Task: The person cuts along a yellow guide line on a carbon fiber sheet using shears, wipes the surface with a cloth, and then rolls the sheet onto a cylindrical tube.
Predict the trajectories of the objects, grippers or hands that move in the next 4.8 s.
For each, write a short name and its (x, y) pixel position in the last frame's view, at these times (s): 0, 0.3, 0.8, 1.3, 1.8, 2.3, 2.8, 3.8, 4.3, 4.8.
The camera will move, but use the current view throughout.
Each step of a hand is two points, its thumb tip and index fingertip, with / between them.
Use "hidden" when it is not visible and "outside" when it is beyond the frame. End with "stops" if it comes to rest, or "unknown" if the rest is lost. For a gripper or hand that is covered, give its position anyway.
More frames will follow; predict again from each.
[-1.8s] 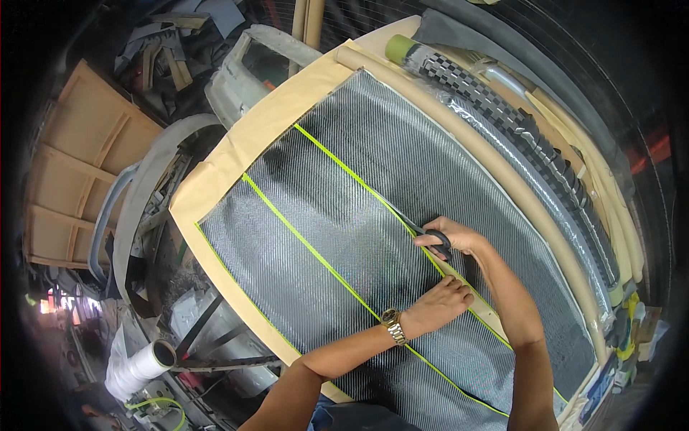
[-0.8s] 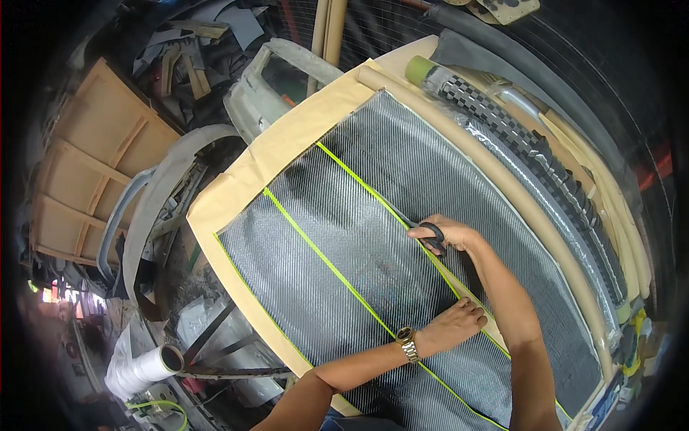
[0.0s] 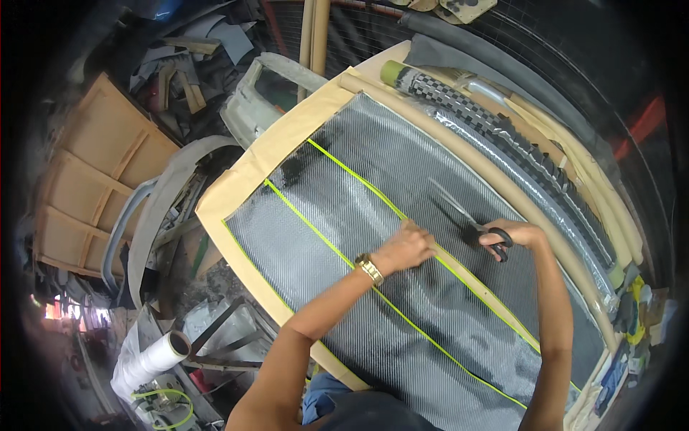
black-handled shears: (477, 228) (449, 219) (409, 207) (377, 189) (379, 193) (370, 183) (370, 181) (361, 173) (361, 175) (351, 164)
carbon fiber sheet: (393, 280) (380, 278) (372, 282) (360, 276) (360, 275) (358, 274) (356, 273) stops
left hand: (433, 256)/(429, 247) (405, 234)/(403, 227) (398, 238)/(404, 236) (397, 242)/(405, 238) (398, 242)/(405, 239) (399, 245)/(405, 241) stops
right hand: (482, 241)/(492, 252) (449, 230)/(460, 239) (412, 212)/(432, 228) (367, 191)/(386, 205) (369, 193)/(384, 206) (360, 181)/(377, 200) (363, 181)/(381, 197) (353, 173)/(372, 191) (354, 174)/(371, 190) (342, 163)/(361, 181)

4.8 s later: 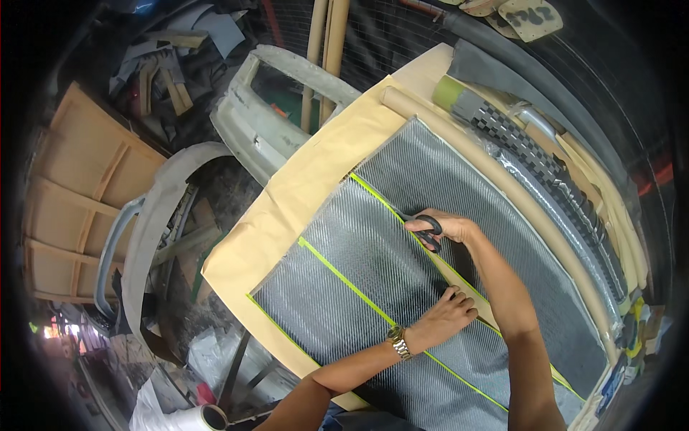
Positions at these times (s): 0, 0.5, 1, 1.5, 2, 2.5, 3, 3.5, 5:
black-handled shears: (415, 223) (405, 216) (396, 213) (387, 206) (456, 197) (500, 362) (459, 365) (433, 355) (433, 358)
carbon fiber sheet: (388, 307) (385, 306) (383, 306) (382, 305) (394, 336) (394, 336) (381, 343) (381, 356) (386, 358)
left hand: (463, 318)/(468, 314) (462, 319)/(467, 314) (461, 321)/(466, 316) (460, 322)/(471, 314) (451, 337)/(469, 323) (435, 380)/(452, 363) (434, 387)/(442, 384) (441, 392)/(447, 386) (445, 393)/(448, 387)
right hand: (407, 225)/(423, 242) (398, 218)/(415, 234) (387, 217)/(403, 227) (378, 208)/(395, 220) (452, 228)/(465, 230) (493, 395)/(499, 380) (471, 383)/(473, 383) (431, 371)/(439, 364) (425, 369)/(438, 365)

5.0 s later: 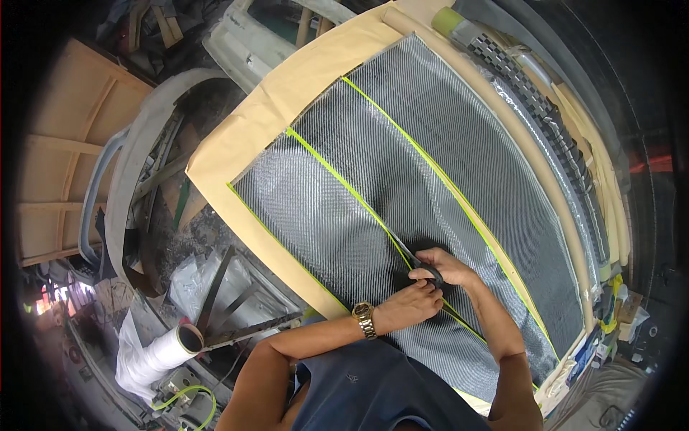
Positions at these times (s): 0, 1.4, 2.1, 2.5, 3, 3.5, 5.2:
black-handled shears: (418, 265) (395, 234) (397, 235) (394, 230) (371, 204) (371, 205) (339, 173)
carbon fiber sheet: (366, 275) (353, 257) (356, 257) stops
left hand: (429, 307)/(432, 301) (407, 285)/(414, 279) (409, 283)/(414, 277) (410, 284)/(415, 278) (412, 287)/(417, 281) stops
right hand: (409, 275)/(422, 275) (387, 242)/(400, 248) (386, 244)/(402, 248) (392, 238)/(408, 248) (359, 212)/(380, 219) (361, 215)/(380, 221) (328, 181)/(348, 190)

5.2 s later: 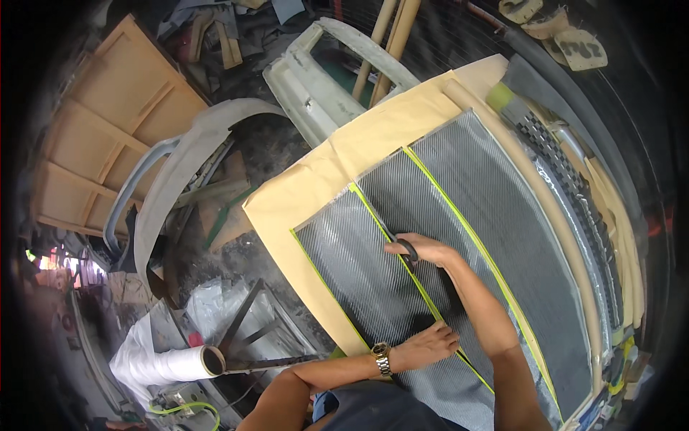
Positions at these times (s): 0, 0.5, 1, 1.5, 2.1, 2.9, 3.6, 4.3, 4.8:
black-handled shears: (394, 239) (387, 230) (375, 220) (537, 281) (540, 427) outside outside stops
carbon fiber sheet: (388, 312) (386, 311) (385, 312) (429, 352) (446, 385) outside stops
left hand: (444, 350)/(447, 346) (446, 349)/(449, 345) (444, 350)/(447, 346) (419, 304)/(415, 297) (323, 189)/(326, 180) (432, 407)/(456, 394) outside outside/(496, 429) outside
right hand: (384, 246)/(398, 255) (375, 235)/(390, 244) (365, 225)/(380, 232) (503, 296)/(510, 294) (512, 418)/(515, 410) outside outside outside outside

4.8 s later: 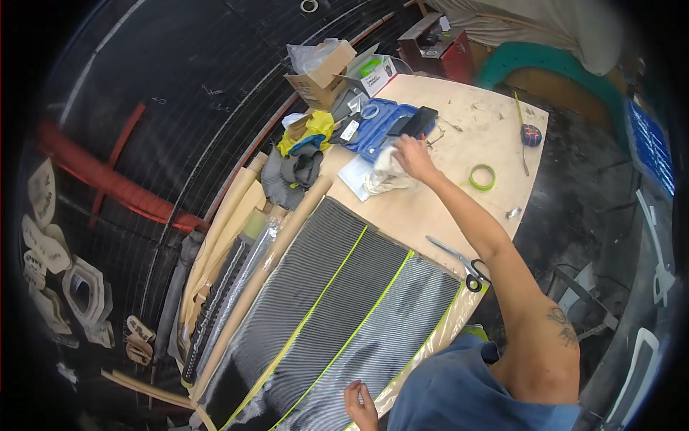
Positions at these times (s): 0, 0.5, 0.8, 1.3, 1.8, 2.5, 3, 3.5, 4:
white cloth: (388, 172) (388, 262) (345, 340) (306, 424) outside outside outside outside outside
left hand: (365, 389)/(362, 383) (356, 313)/(354, 300) (319, 342)/(319, 327) outside/(298, 409) outside outside outside outside outside
right hand: (397, 154)/(399, 148) (367, 214)/(355, 204) (345, 322)/(320, 287) (291, 403)/(257, 391) outside (472, 359)/(476, 351) outside outside outside

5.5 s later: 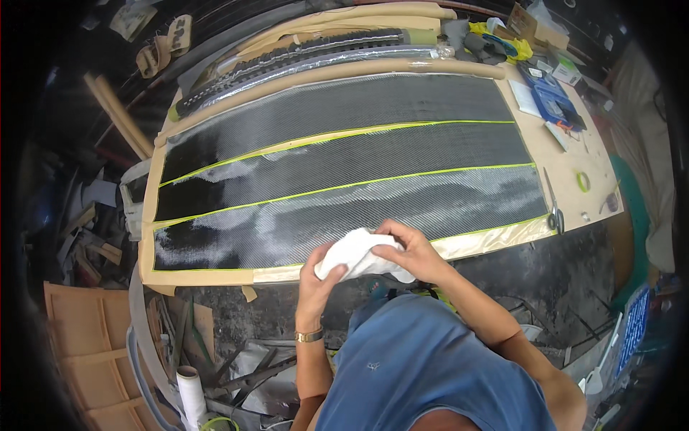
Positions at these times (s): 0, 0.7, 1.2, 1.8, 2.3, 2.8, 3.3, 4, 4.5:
white cloth: (361, 255) (371, 257) (377, 233) (535, 181) (443, 213) (257, 237) (413, 202) (169, 236) (230, 238)
left hand: (339, 266)/(328, 242) (352, 236)/(352, 230) (328, 237)/(322, 215) (332, 242)/(319, 226) (303, 242)/(287, 224) (228, 249)/(217, 237) (223, 248)/(209, 237) (216, 266)/(205, 259) (170, 274)/(165, 270)
right hand: (371, 256)/(369, 243) (383, 266)/(376, 228) (363, 246)/(350, 237) (533, 186)/(532, 165) (445, 232)/(437, 201) (259, 248)/(241, 237) (409, 214)/(414, 192) (172, 242)/(160, 239) (244, 247)/(223, 244)

